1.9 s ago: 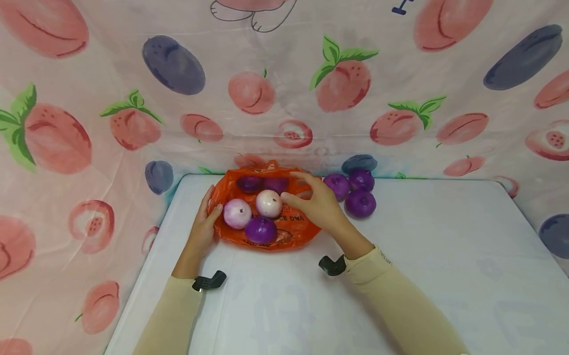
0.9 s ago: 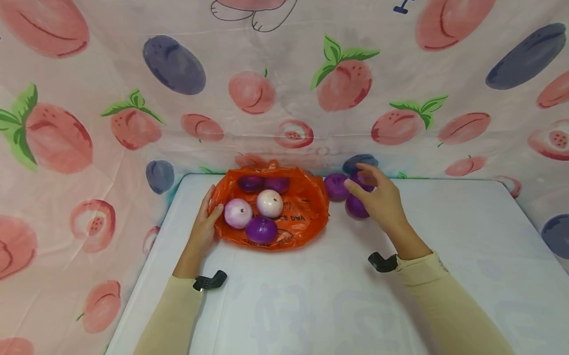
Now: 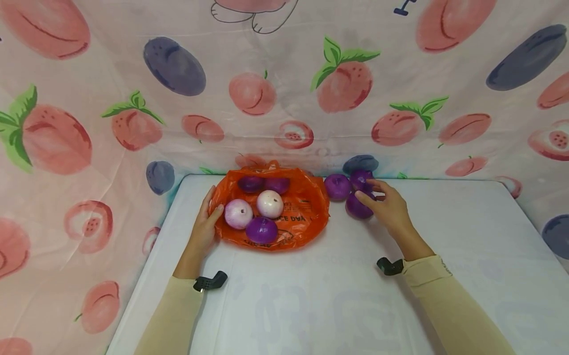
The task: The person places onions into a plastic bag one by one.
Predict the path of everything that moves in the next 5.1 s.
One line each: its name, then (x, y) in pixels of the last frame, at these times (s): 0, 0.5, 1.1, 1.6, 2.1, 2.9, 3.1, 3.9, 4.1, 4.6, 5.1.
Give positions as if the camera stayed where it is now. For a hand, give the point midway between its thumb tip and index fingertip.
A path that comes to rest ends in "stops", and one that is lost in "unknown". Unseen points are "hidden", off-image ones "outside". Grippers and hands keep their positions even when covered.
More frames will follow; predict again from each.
purple onion: (360, 204) (360, 204) (360, 205) (360, 206) (359, 207) (349, 209) (346, 209) (333, 206) (328, 205) (311, 204) (294, 203)
right hand: (363, 186) (362, 192) (360, 195) (361, 195) (360, 198) (349, 199) (347, 199) (334, 196) (329, 195) (311, 195) (294, 194)

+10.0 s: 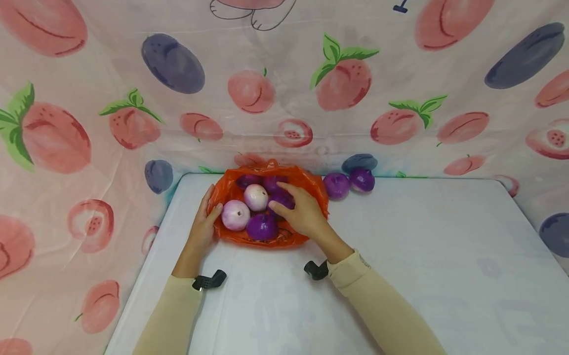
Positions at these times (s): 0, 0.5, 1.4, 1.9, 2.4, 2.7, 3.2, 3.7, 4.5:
right hand: (276, 193) (286, 185) (331, 166) (348, 163) (359, 164) (363, 164) (370, 165) (370, 169) (367, 175)

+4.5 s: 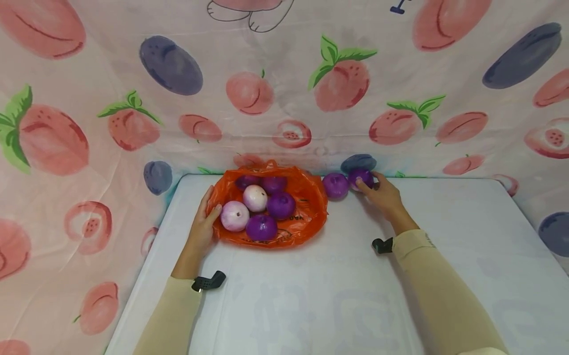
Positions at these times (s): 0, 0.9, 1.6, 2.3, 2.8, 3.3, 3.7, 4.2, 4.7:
purple onion: (360, 179) (359, 180) (359, 179) (359, 184) (359, 184) (352, 185) (344, 186) (331, 188) (311, 190)
right hand: (366, 175) (368, 179) (363, 176) (364, 180) (365, 180) (356, 181) (348, 182) (334, 185) (312, 188)

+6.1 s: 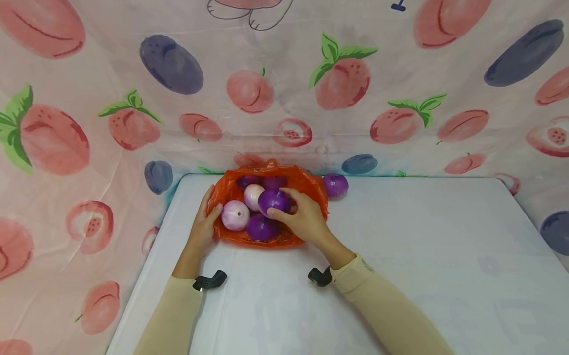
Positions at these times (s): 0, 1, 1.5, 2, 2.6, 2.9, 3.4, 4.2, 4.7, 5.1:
right hand: (276, 200) (284, 201) (285, 201) (284, 201) (284, 200) (285, 199) (291, 192) (316, 175) (338, 168) (344, 172)

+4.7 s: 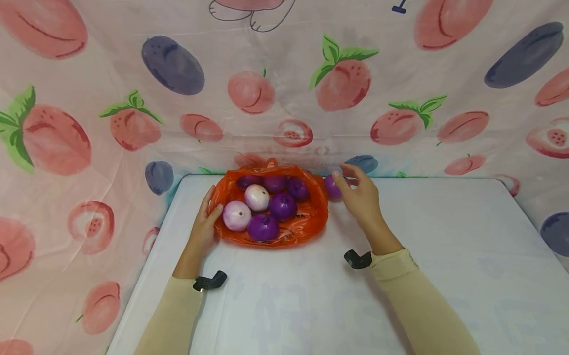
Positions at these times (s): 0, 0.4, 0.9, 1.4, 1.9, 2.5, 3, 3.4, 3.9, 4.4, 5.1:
right hand: (338, 169) (345, 173) (344, 177) (344, 178) stops

